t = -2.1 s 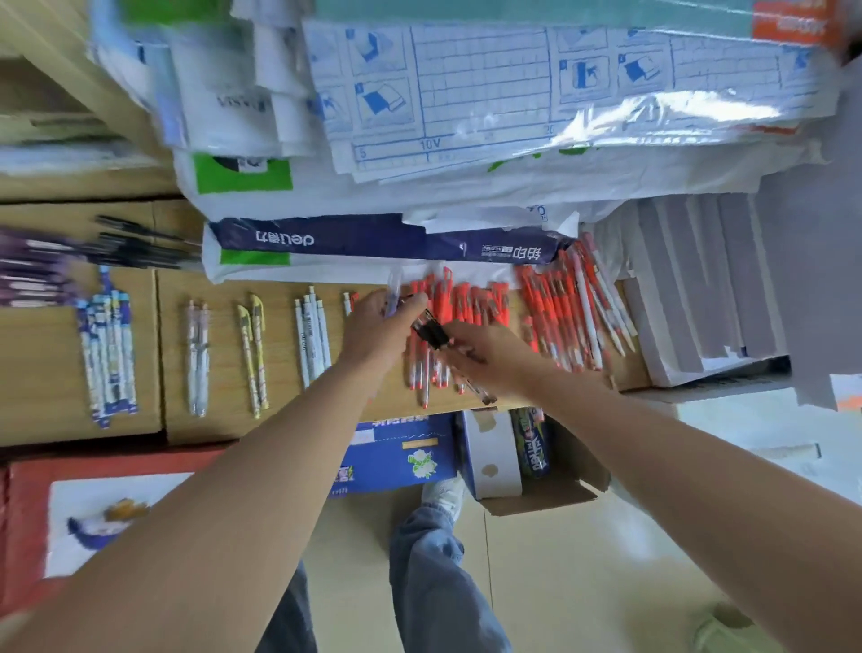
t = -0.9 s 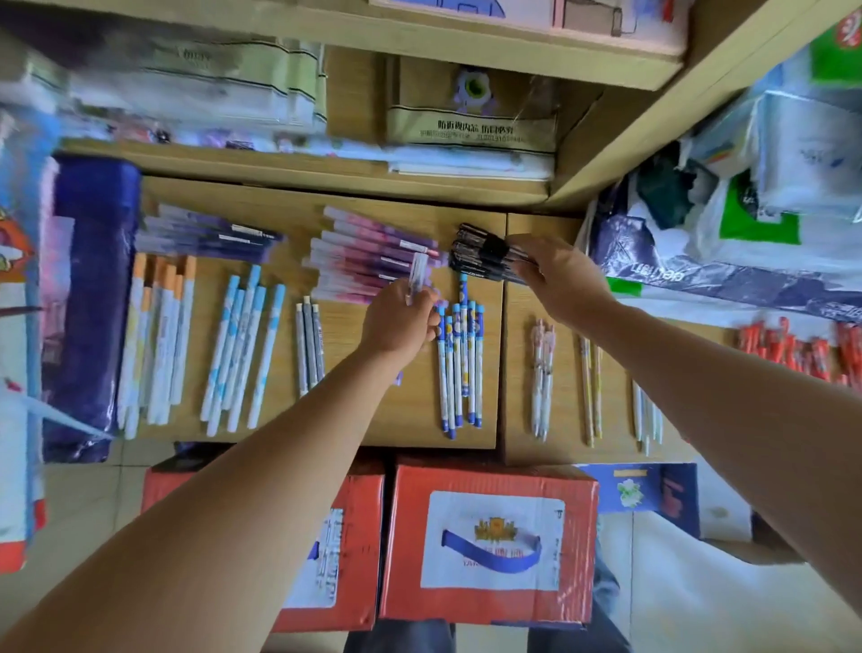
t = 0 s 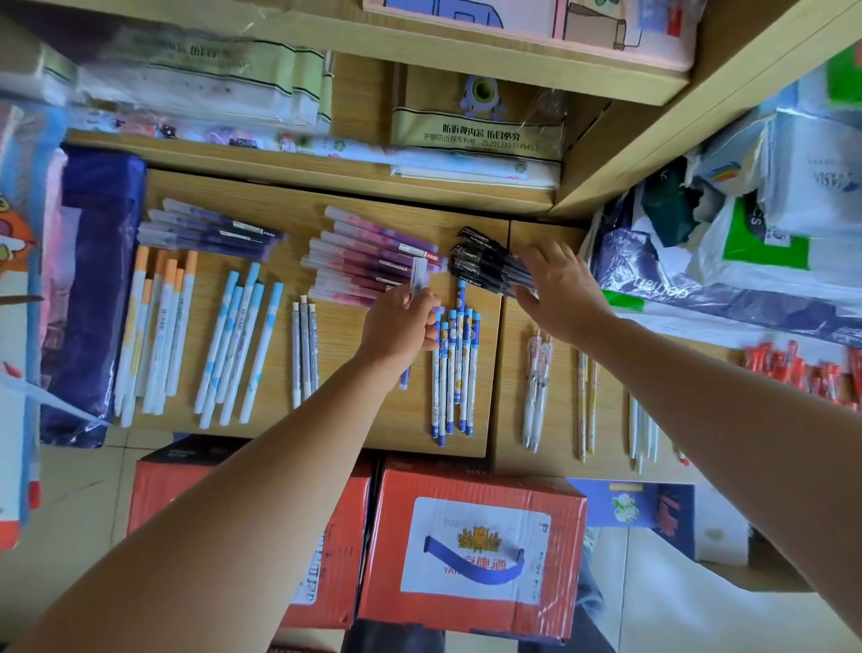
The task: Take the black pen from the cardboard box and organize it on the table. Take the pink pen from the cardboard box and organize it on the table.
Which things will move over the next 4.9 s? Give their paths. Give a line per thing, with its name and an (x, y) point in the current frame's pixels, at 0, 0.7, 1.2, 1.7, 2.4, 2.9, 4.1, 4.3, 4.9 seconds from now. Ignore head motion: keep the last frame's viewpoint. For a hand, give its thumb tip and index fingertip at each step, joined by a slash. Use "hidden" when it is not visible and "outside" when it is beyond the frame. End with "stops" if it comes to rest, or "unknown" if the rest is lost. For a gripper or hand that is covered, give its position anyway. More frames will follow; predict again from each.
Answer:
purple pen with frosted cap: (414, 307) (343, 293) (143, 229) (127, 229) (328, 265) hidden hidden hidden hidden
pile of red pens: (804, 373) (804, 373) (804, 373) (804, 373) (804, 373) (804, 373) (798, 410) (814, 411) (856, 413)
left hand: (429, 290)/(439, 300) (337, 251)/(354, 264) (198, 292)/(173, 253) (205, 307)/(185, 257) (631, 372)/(632, 376) (725, 430)/(710, 405) (768, 412)/(737, 394) (795, 420)/(760, 390) (806, 425)/(773, 394)
right hand: (516, 284)/(518, 245) (386, 293)/(380, 293) (248, 227)/(246, 221) (245, 249)/(234, 226) (681, 385)/(662, 382) (816, 447)/(797, 435) (828, 427)/(830, 430) (826, 417)/(833, 422) outside

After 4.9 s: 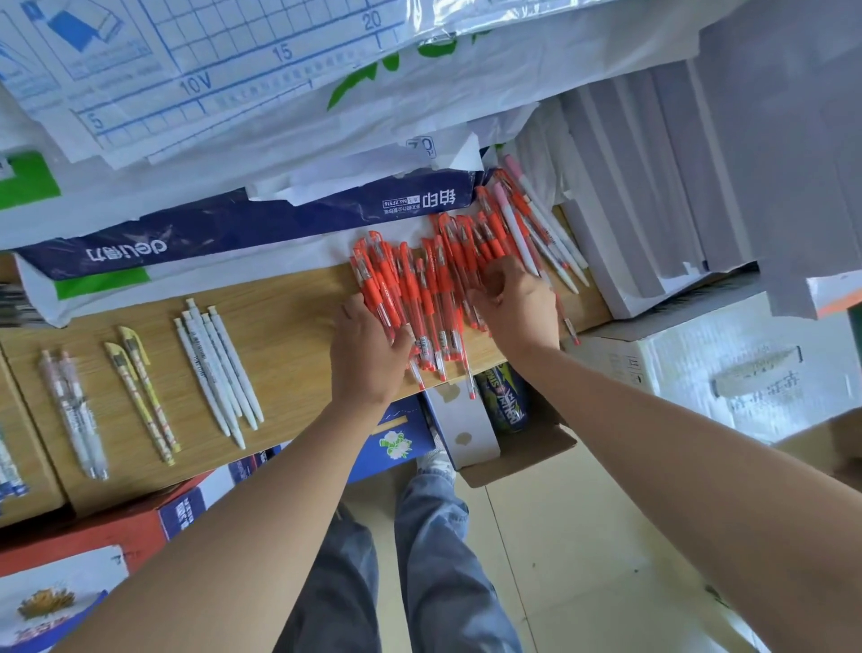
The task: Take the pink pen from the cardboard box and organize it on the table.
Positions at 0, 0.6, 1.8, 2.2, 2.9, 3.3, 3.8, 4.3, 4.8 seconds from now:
pair of white pens with pink caps: (528, 229) (528, 229) (528, 229) (472, 251) (482, 256) (464, 268) (459, 281) (451, 285) (410, 296)
grey and white pen: hidden hidden hidden hidden hidden hidden hidden (548, 237) (488, 274)
slim white pen: hidden hidden hidden hidden hidden hidden hidden (565, 222) (508, 278)
pile of red pens: (431, 289) (442, 290) (453, 275) (461, 277) stops
left hand: (403, 321)/(369, 300) (405, 323)/(368, 301) (431, 298)/(424, 275) (493, 246)/(488, 267) (491, 238)/(495, 258) (468, 241)/(479, 261) (464, 254)/(474, 271) (454, 260)/(463, 281) (406, 264)/(423, 273)
right hand: (477, 288)/(490, 281) (463, 349)/(481, 343) (536, 276)/(541, 276) (507, 293)/(516, 295) (517, 268)/(525, 272) (573, 234)/(563, 229) (563, 237)/(563, 236) (545, 236)/(563, 241) (488, 273)/(497, 295)

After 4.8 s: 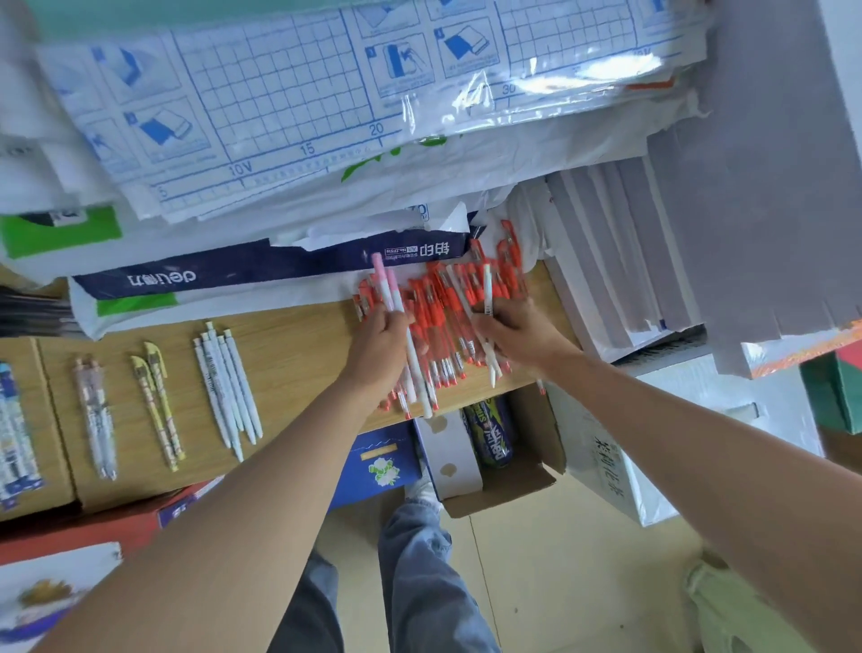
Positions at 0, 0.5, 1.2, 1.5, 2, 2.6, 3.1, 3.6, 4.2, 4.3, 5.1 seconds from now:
pair of white pens with pink caps: (403, 333) (170, 408) outside outside outside outside outside (82, 431) (145, 393) (156, 392) (62, 438)
grey and white pen: (473, 318) (244, 438) outside outside outside outside stops
slim white pen: (489, 323) (241, 432) outside outside outside outside (133, 429) (266, 381) (262, 370) stops
left hand: (400, 306)/(414, 314) (202, 382)/(196, 405) outside outside outside outside outside (114, 395)/(128, 416) (174, 366)/(187, 381) (185, 368)/(197, 380) (64, 391)/(77, 405)
right hand: (472, 317)/(479, 337) (213, 425)/(215, 436) outside outside outside outside (123, 422)/(136, 410) (266, 377)/(276, 365) (164, 422)/(194, 404) (176, 418)/(199, 410) (109, 458)/(111, 450)

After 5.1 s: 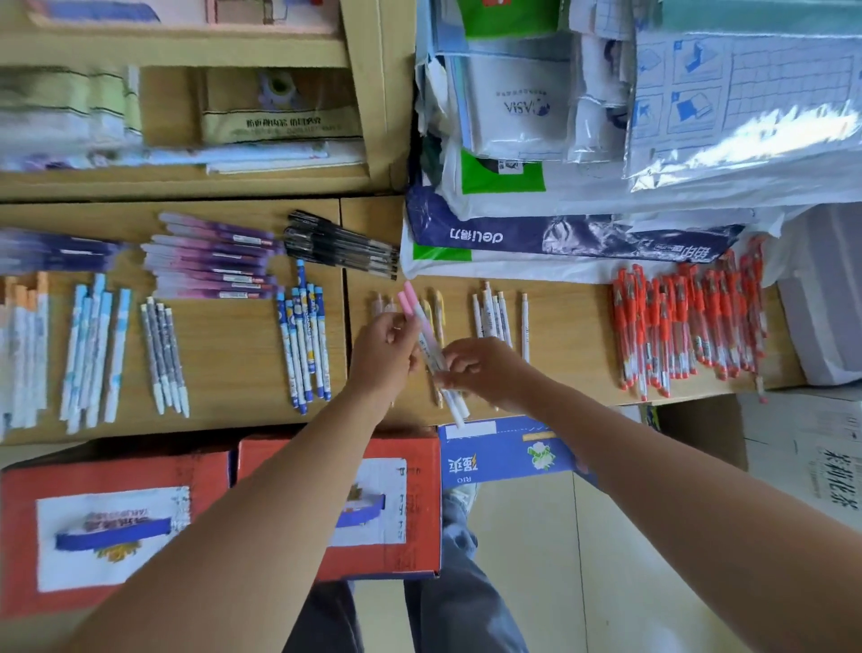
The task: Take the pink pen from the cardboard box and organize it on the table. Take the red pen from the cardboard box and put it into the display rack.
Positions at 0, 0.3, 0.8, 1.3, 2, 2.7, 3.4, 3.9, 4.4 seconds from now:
pair of white pens with pink caps: (434, 353) (294, 363) (206, 366) (199, 366) (218, 365) hidden hidden hidden hidden
pile of red pens: (688, 320) (688, 320) (688, 320) (688, 320) (688, 320) (688, 320) (663, 315) (663, 321) (664, 322)
left hand: (416, 315)/(423, 329) (255, 355)/(263, 353) (182, 403)/(189, 372) (182, 396)/(185, 369) (386, 364)/(401, 340) (631, 346)/(642, 318) (634, 340)/(620, 303) (644, 343)/(593, 317) (622, 333)/(593, 334)
right hand: (435, 381)/(440, 374) (306, 386)/(318, 374) (228, 389)/(243, 369) (227, 381)/(246, 361) (471, 353)/(467, 342) (641, 358)/(663, 330) (742, 333)/(750, 320) (737, 335)/(750, 328) (740, 320)/(761, 306)

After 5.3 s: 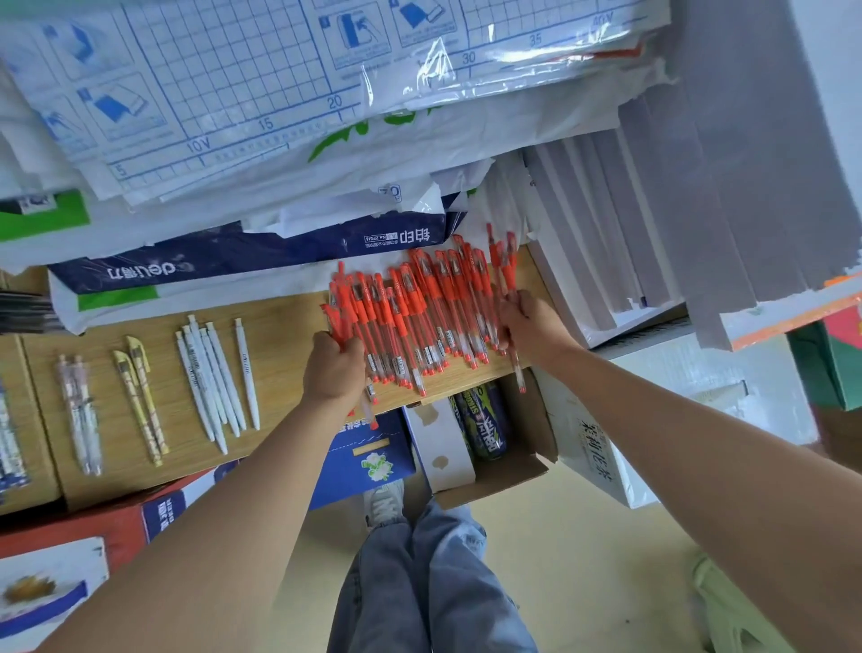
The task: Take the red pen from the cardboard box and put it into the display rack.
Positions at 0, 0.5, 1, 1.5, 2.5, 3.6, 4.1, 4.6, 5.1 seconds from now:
handful of red pens: (508, 299) (560, 385) (859, 494) outside outside outside outside outside outside
handful of red pens: (349, 339) (429, 332) (744, 422) outside outside outside outside outside outside
left hand: (352, 336)/(349, 347) (433, 327)/(434, 345) (695, 391)/(718, 411) outside outside outside outside outside outside
right hand: (500, 299)/(498, 315) (549, 390)/(542, 409) (841, 524)/(851, 556) outside outside outside outside outside outside

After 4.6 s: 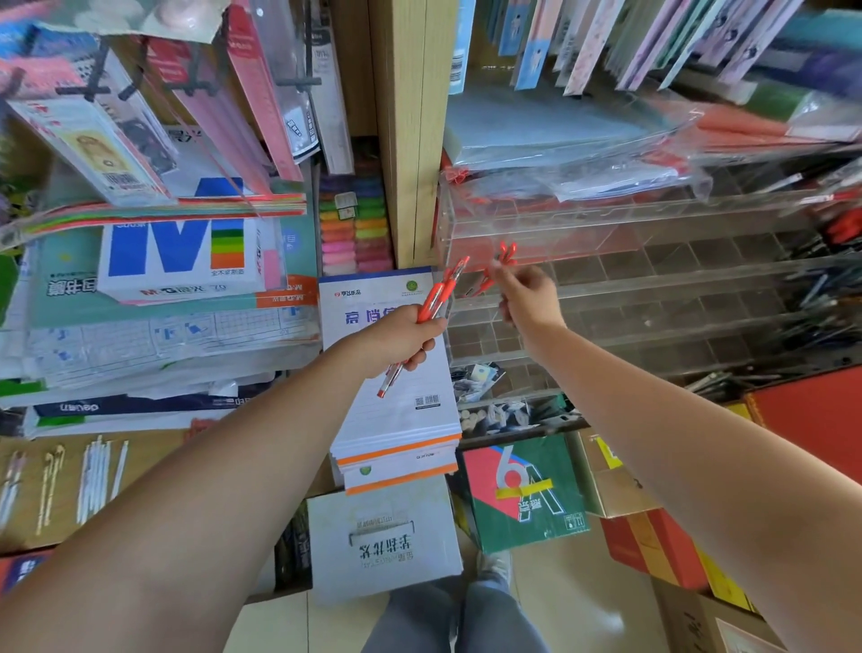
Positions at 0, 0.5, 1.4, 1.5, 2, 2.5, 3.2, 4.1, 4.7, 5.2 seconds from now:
handful of red pens: (426, 320) (486, 330) (522, 263) (515, 263) (504, 269) (495, 278) (495, 278) hidden hidden hidden
pile of red pens: (218, 441) (218, 441) (218, 441) (218, 441) (218, 441) (218, 441) (218, 441) (238, 449) (245, 447) (245, 447)
left hand: (444, 320)/(442, 328) (494, 354)/(485, 354) (466, 326)/(458, 273) (463, 325)/(460, 272) (456, 327)/(455, 275) (448, 321)/(450, 300) (216, 439)/(223, 446) (197, 469)/(180, 464) (218, 457)/(198, 460) (223, 451)/(207, 456)
right hand: (487, 267)/(499, 280) (493, 301)/(507, 309) (507, 249)/(523, 258) (499, 248)/(513, 256) (503, 261)/(519, 259) (508, 287)/(514, 294) (225, 436)/(221, 441) (300, 452)/(305, 456) (276, 441)/(294, 441) (277, 442)/(297, 436)

